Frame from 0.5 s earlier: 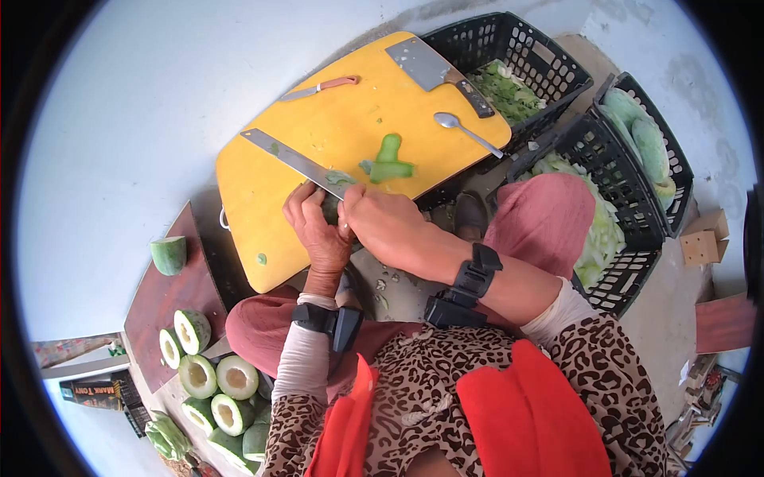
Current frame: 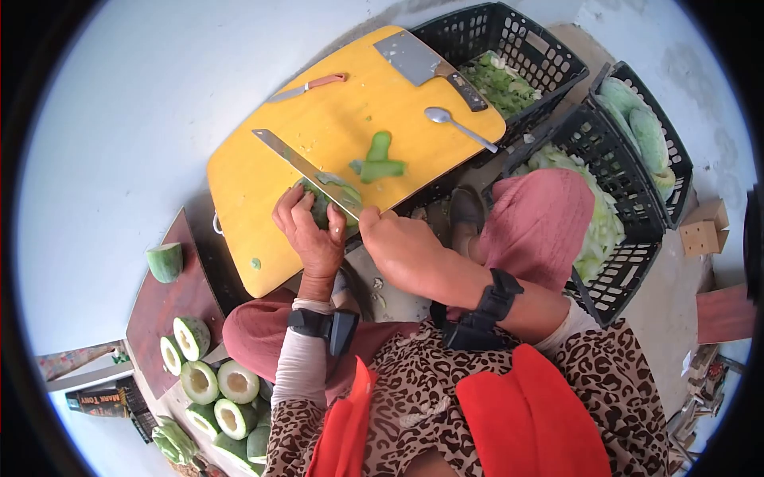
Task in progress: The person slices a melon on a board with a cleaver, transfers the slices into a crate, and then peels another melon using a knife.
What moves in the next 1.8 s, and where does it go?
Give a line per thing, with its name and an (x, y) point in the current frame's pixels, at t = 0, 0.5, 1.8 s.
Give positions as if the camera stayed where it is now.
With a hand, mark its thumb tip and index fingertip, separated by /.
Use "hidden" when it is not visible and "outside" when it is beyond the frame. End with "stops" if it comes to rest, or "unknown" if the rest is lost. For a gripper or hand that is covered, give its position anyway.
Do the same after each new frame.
long steel knife: (318, 178) (327, 184) (357, 187)
right hand: (384, 242)/(386, 229) (389, 245)/(386, 230) (401, 245)/(403, 235)

